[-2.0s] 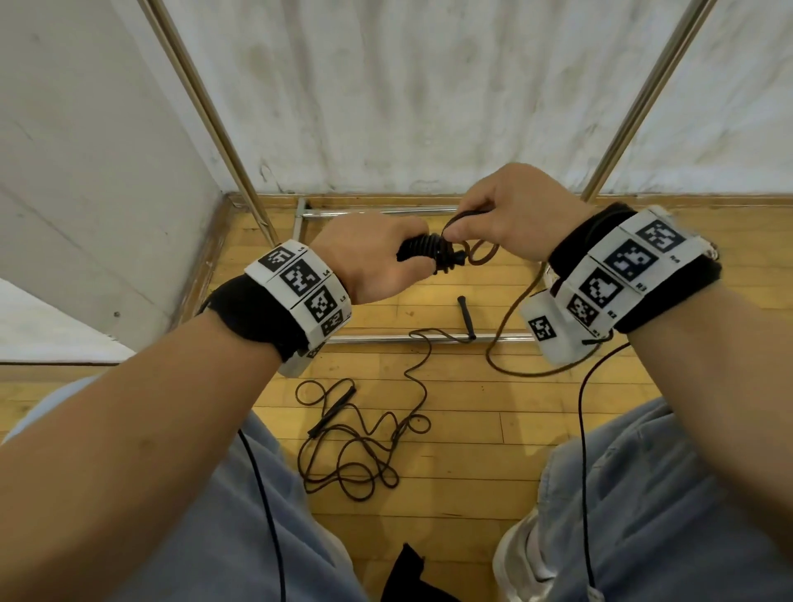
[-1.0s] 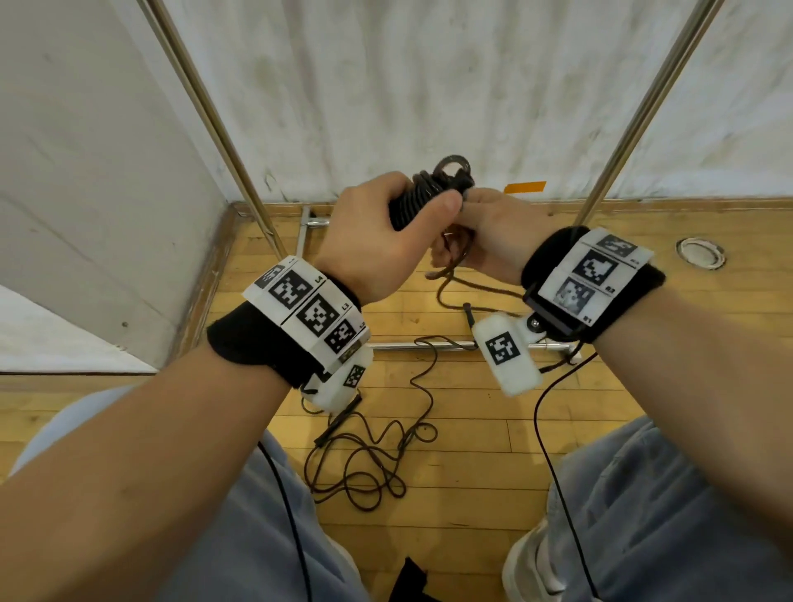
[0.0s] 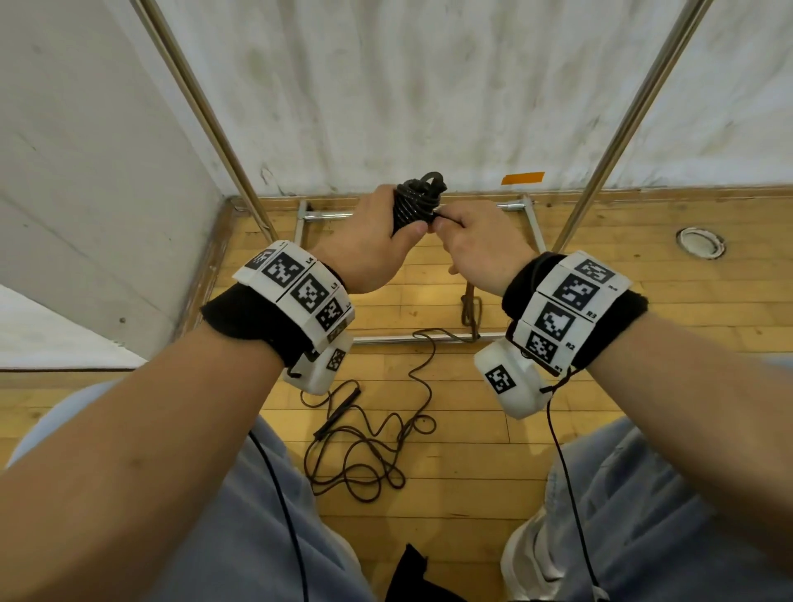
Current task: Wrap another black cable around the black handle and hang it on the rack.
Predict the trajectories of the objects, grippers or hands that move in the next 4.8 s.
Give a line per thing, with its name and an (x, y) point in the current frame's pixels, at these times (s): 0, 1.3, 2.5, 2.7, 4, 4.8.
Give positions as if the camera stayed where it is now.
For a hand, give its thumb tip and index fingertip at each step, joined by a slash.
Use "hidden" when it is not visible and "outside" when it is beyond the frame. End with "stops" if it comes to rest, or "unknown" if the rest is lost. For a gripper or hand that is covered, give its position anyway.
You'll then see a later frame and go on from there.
black jump rope with coiled cord: (413, 205) (428, 260) (403, 187) (413, 186) (395, 189) (407, 194)
left hand: (417, 214)/(402, 195) (454, 282)/(432, 257) (434, 176)/(400, 212) (438, 187)/(407, 206) (417, 199)/(412, 209) (440, 222)/(428, 191)
right hand: (433, 215)/(422, 239) (426, 190)/(448, 218) (418, 217)/(413, 237) (410, 227)/(404, 231) (429, 207)/(417, 230) (437, 212)/(420, 217)

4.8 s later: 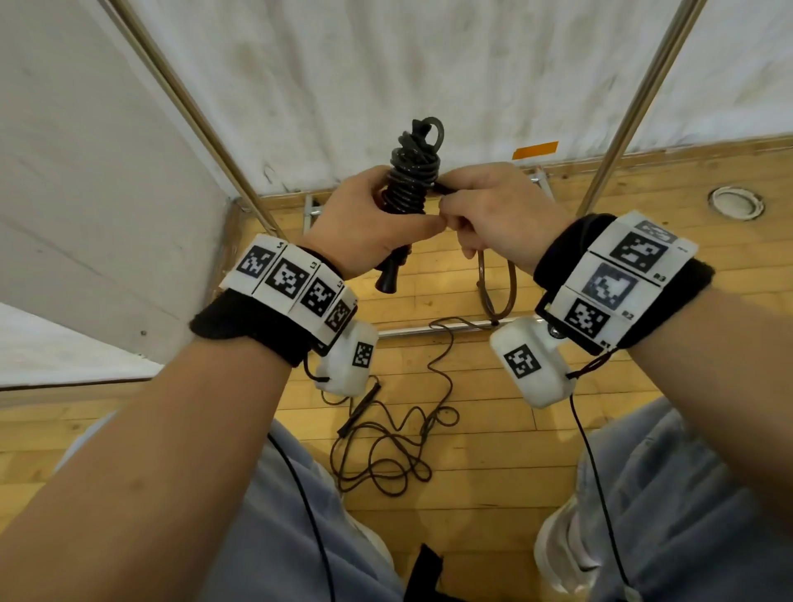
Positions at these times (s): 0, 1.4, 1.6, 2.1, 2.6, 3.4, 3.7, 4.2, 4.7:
black jump rope with coiled cord: (408, 189) (421, 163) (427, 160) (421, 164) (419, 160) (407, 164) (411, 167) (408, 165) (406, 173)
left hand: (445, 216)/(431, 184) (437, 196)/(418, 162) (443, 198)/(438, 155) (461, 198)/(424, 164) (438, 178)/(419, 161) (422, 180)/(404, 155) (448, 205)/(434, 178) (425, 173)/(415, 170) (438, 187)/(407, 158)
right hand: (442, 206)/(424, 212) (412, 176)/(430, 200) (429, 167)/(430, 178) (424, 163)/(434, 189) (434, 152)/(438, 185) (434, 178)/(433, 213) (424, 181)/(433, 220) (441, 165)/(440, 153) (441, 159)/(430, 169)

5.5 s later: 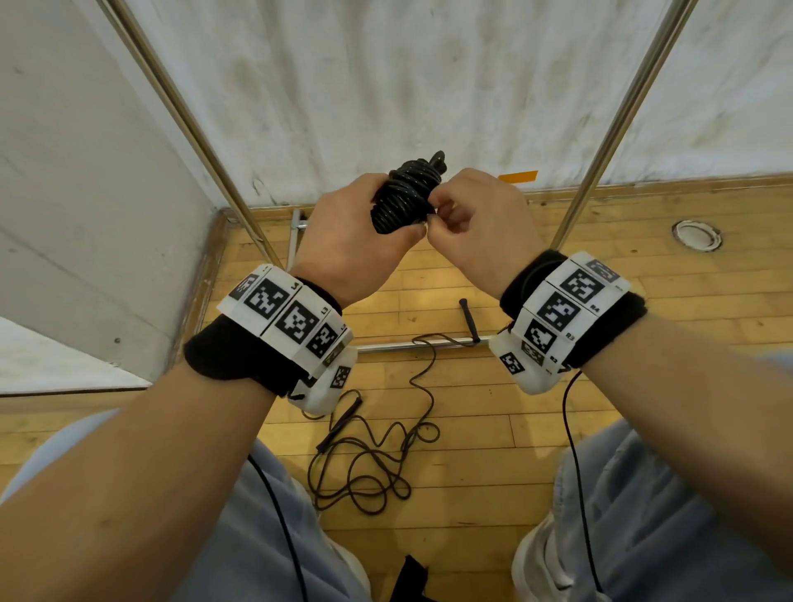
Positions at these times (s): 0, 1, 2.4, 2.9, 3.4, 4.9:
black jump rope with coiled cord: (401, 199) (408, 207) (412, 217) (411, 228) (417, 214) (417, 204)
left hand: (422, 219)/(399, 180) (426, 227)/(404, 190) (420, 231)/(433, 211) (421, 231)/(432, 225) (422, 217)/(433, 205) (409, 177)/(424, 206)
right hand: (433, 218)/(428, 212) (439, 221)/(441, 214) (428, 230)/(431, 224) (427, 240)/(436, 235) (427, 234)/(434, 214) (436, 207)/(440, 203)

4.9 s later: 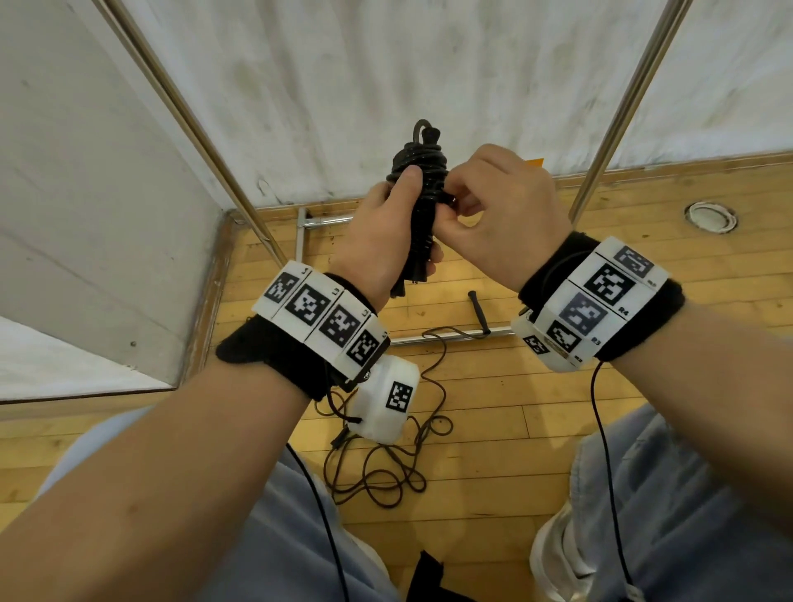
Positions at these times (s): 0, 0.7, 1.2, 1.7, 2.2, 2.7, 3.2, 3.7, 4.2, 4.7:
black jump rope with coiled cord: (423, 196) (415, 167) (424, 166) (422, 159) (420, 145) (457, 113) outside hidden hidden hidden
left hand: (414, 169)/(429, 197) (423, 170)/(406, 153) (424, 166)/(421, 171) (441, 159)/(431, 155) (464, 148)/(453, 139) (500, 71)/(500, 46) unknown
right hand: (442, 198)/(446, 194) (434, 182)/(431, 187) (465, 176)/(460, 190) (473, 153)/(467, 173) (499, 135)/(487, 164) outside unknown

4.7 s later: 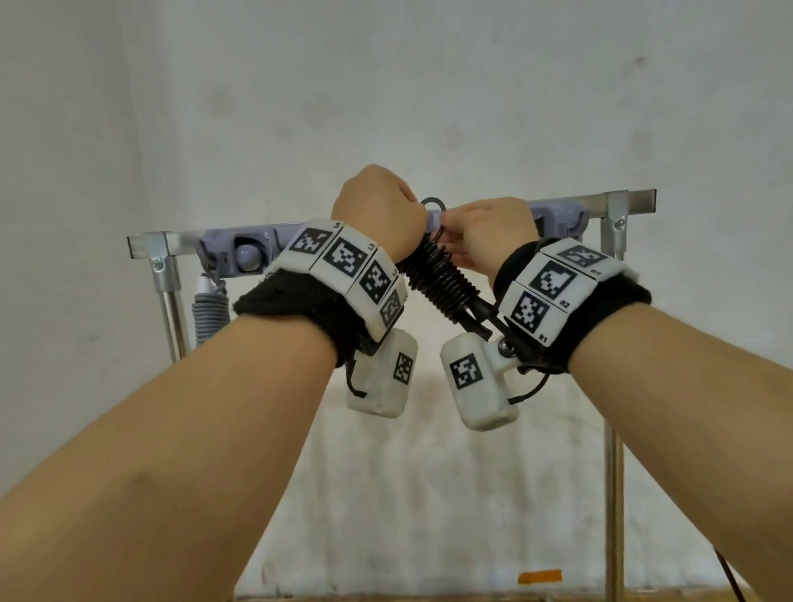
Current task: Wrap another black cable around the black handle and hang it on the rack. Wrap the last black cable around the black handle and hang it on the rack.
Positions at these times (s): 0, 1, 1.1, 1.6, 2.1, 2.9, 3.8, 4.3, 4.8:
black jump rope with coiled cord: (440, 279) (432, 311) (432, 311) hidden hidden hidden hidden hidden hidden
left hand: (409, 203)/(421, 212) (410, 336)/(417, 322) (384, 423)/(397, 409) outside outside outside outside outside outside
right hand: (444, 223)/(437, 226) (449, 362)/(436, 366) (449, 440)/(440, 452) outside outside outside outside outside outside

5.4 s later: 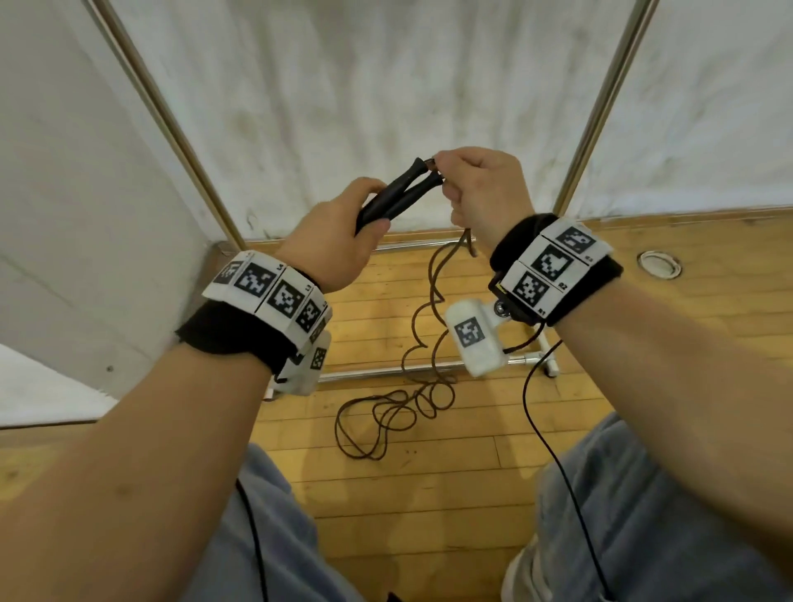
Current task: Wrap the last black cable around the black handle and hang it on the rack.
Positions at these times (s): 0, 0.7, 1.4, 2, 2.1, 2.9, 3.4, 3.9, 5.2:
black jump rope with thin cord: (392, 199) (404, 175) (418, 180) (368, 166) (358, 155) (352, 140) (296, 135) (314, 176) (382, 207)
left hand: (387, 217)/(389, 193) (403, 200)/(396, 203) (417, 216)/(407, 220) (388, 184)/(383, 193) (376, 170)/(376, 182) (365, 141)/(381, 151) (309, 136)/(324, 145) (309, 193)/(297, 190) (390, 220)/(378, 209)
right hand: (440, 155)/(426, 171) (466, 117)/(451, 142) (474, 121)/(479, 161) (395, 217)/(395, 237) (393, 206)/(390, 228) (384, 241)/(381, 258) (367, 254)/(383, 281) (383, 241)/(407, 271) (406, 222)/(394, 234)

